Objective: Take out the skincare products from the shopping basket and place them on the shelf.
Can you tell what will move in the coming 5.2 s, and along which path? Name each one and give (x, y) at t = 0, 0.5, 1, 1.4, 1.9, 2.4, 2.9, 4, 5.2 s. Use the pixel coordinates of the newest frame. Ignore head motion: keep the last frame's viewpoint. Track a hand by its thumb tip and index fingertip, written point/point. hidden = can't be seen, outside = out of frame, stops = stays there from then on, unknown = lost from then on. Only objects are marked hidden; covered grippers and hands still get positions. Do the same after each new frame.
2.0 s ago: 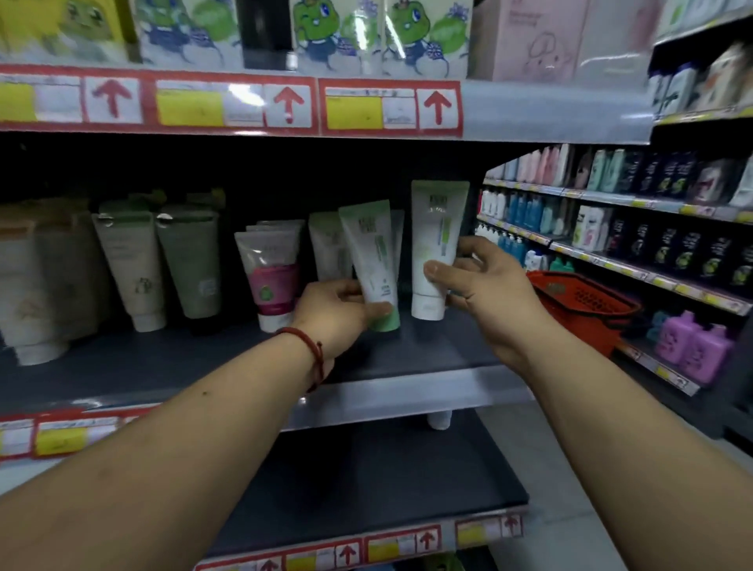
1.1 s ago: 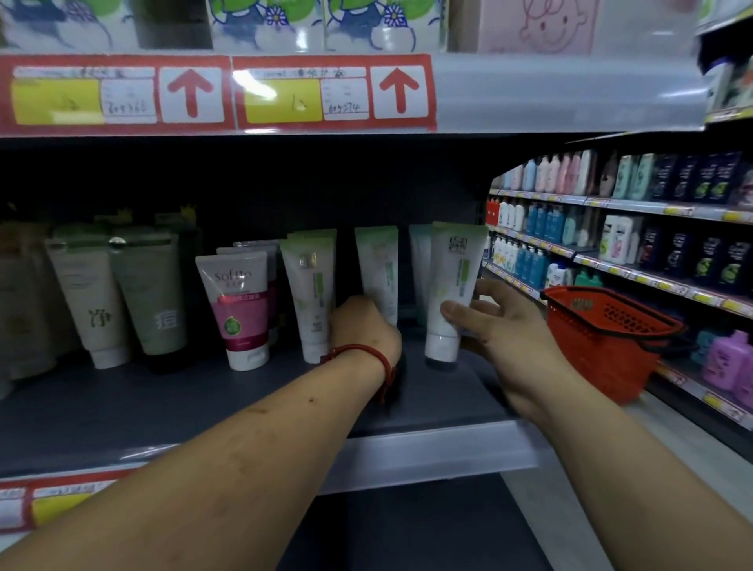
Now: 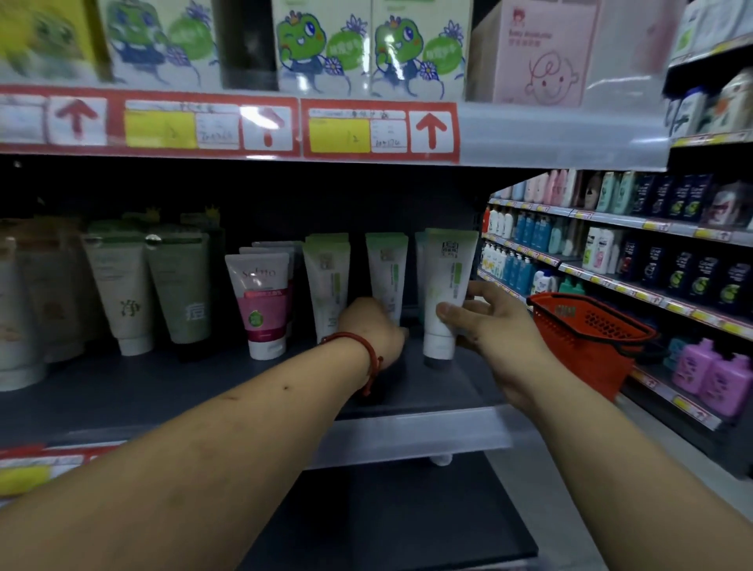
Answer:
white tube with green cap: (387, 278) (403, 271) stops
white tube with lime top and white cap: (446, 293) (346, 306) (329, 308) (327, 305) stops
left hand: (401, 324)/(383, 317) (322, 343)/(320, 322) (311, 335)/(303, 323) (311, 350)/(303, 321) (166, 493)/(166, 413) outside outside outside outside
right hand: (440, 309)/(445, 291) (343, 330)/(344, 307) (337, 331)/(322, 312) (327, 328)/(332, 323) (193, 487)/(233, 394) outside outside outside outside

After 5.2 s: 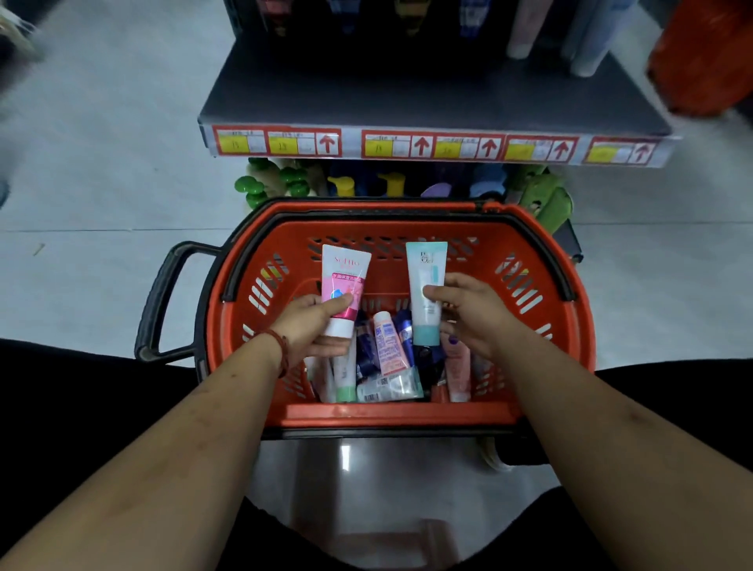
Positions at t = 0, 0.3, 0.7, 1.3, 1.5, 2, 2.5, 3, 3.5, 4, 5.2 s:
pink and white Softto tube: (342, 290) (346, 264) (349, 256) (355, 252) (357, 249) (367, 139) outside outside outside outside outside
white tube with teal cap: (426, 293) (420, 268) (412, 264) (410, 261) (411, 257) (456, 157) outside hidden outside outside outside
left hand: (354, 297)/(345, 309) (360, 280)/(354, 282) (362, 286)/(362, 275) (366, 279)/(369, 267) (368, 278)/(370, 263) (375, 193)/(378, 172) outside outside outside outside outside
right hand: (424, 294)/(423, 286) (419, 270)/(416, 261) (413, 266)/(411, 256) (411, 263)/(408, 252) (412, 260)/(411, 248) (451, 174)/(451, 156) outside outside outside outside outside

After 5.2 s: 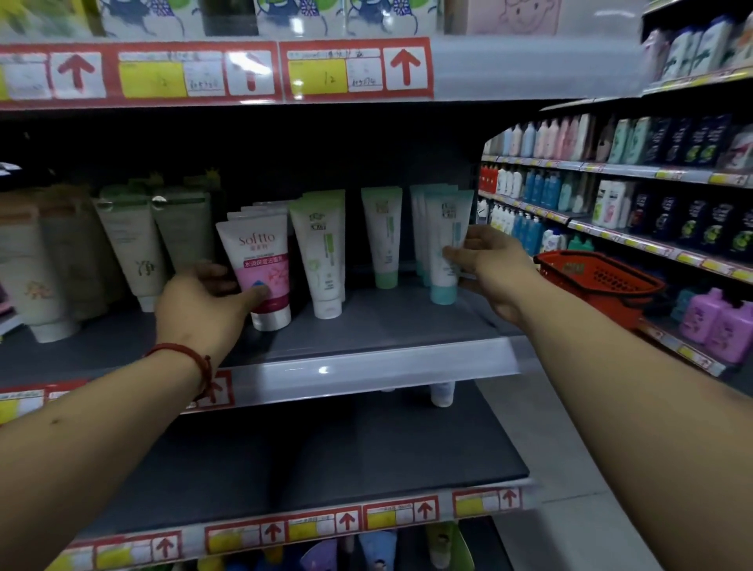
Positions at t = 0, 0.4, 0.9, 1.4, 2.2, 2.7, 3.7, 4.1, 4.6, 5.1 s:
left hand: (269, 286)/(237, 274) (280, 285)/(251, 271) (287, 279)/(267, 262) (429, 270)/(406, 244) (419, 293)/(417, 267) (256, 441)/(250, 366) outside outside outside outside
right hand: (445, 254)/(449, 239) (448, 254)/(449, 240) (445, 254)/(447, 239) (443, 253)/(455, 246) (461, 273)/(451, 269) (310, 416)/(324, 341) outside outside outside outside

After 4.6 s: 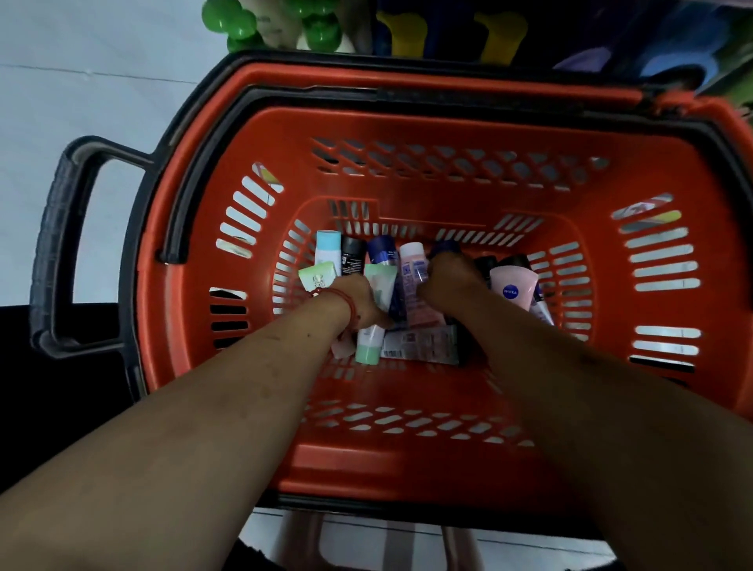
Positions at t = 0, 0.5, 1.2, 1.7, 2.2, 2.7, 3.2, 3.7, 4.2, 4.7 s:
white tube with green cap: (375, 311) (371, 286) (372, 245) outside outside outside outside hidden outside outside
pink Nivea tube: (418, 284) (412, 285) (459, 273) outside outside outside outside hidden outside outside
left hand: (393, 321)/(365, 313) (400, 299)/(376, 286) (380, 262)/(389, 253) outside outside outside outside outside outside outside
right hand: (422, 287)/(433, 274) (409, 285)/(417, 280) (450, 281)/(448, 268) outside outside outside outside outside outside outside

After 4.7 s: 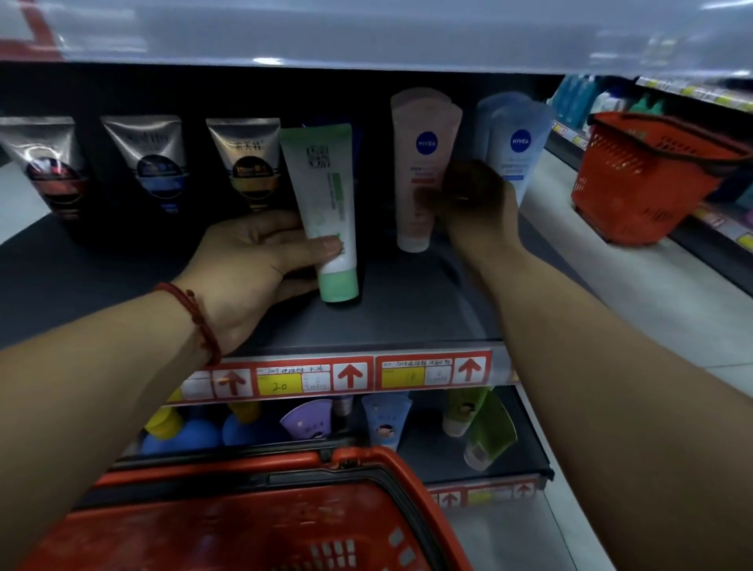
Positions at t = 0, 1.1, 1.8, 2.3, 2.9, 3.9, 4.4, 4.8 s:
white tube with green cap: (326, 213) (390, 240) outside outside outside outside stops
pink Nivea tube: (421, 177) hidden (409, 199) stops
left hand: (335, 243)/(330, 218) (354, 373)/(385, 266) unknown
right hand: (420, 193)/(432, 175) (542, 400)/(521, 325) unknown

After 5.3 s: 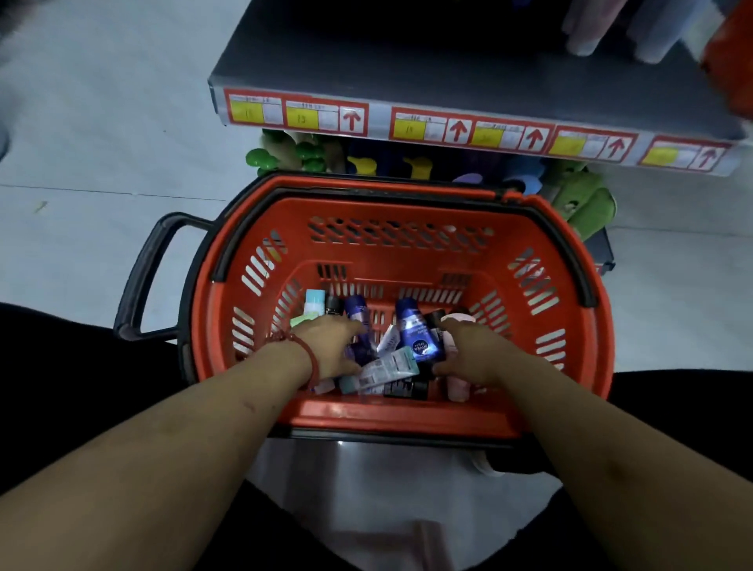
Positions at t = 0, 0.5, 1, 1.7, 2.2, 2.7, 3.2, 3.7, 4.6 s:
blue Nivea Men tube: (359, 326) (359, 326) (360, 320) (341, 278) (316, 114) (297, 193) (312, 185) (327, 165) (407, 31)
blue Nivea Men tube: (416, 331) (416, 331) (408, 327) (410, 283) (461, 149) (457, 113) (452, 121) (457, 123) (545, 39)
left hand: (359, 369)/(365, 331) (368, 327)/(355, 342) (376, 347)/(363, 345) (320, 270)/(316, 279) (272, 43)/(277, 70) (321, 116)/(317, 162) (325, 134)/(338, 176) (335, 127)/(341, 135) outside
right hand: (436, 370)/(440, 332) (421, 346)/(432, 338) (411, 345)/(420, 343) (427, 272)/(431, 278) (490, 104)/(498, 108) (494, 71)/(498, 85) (489, 82)/(493, 95) (490, 86)/(492, 98) outside

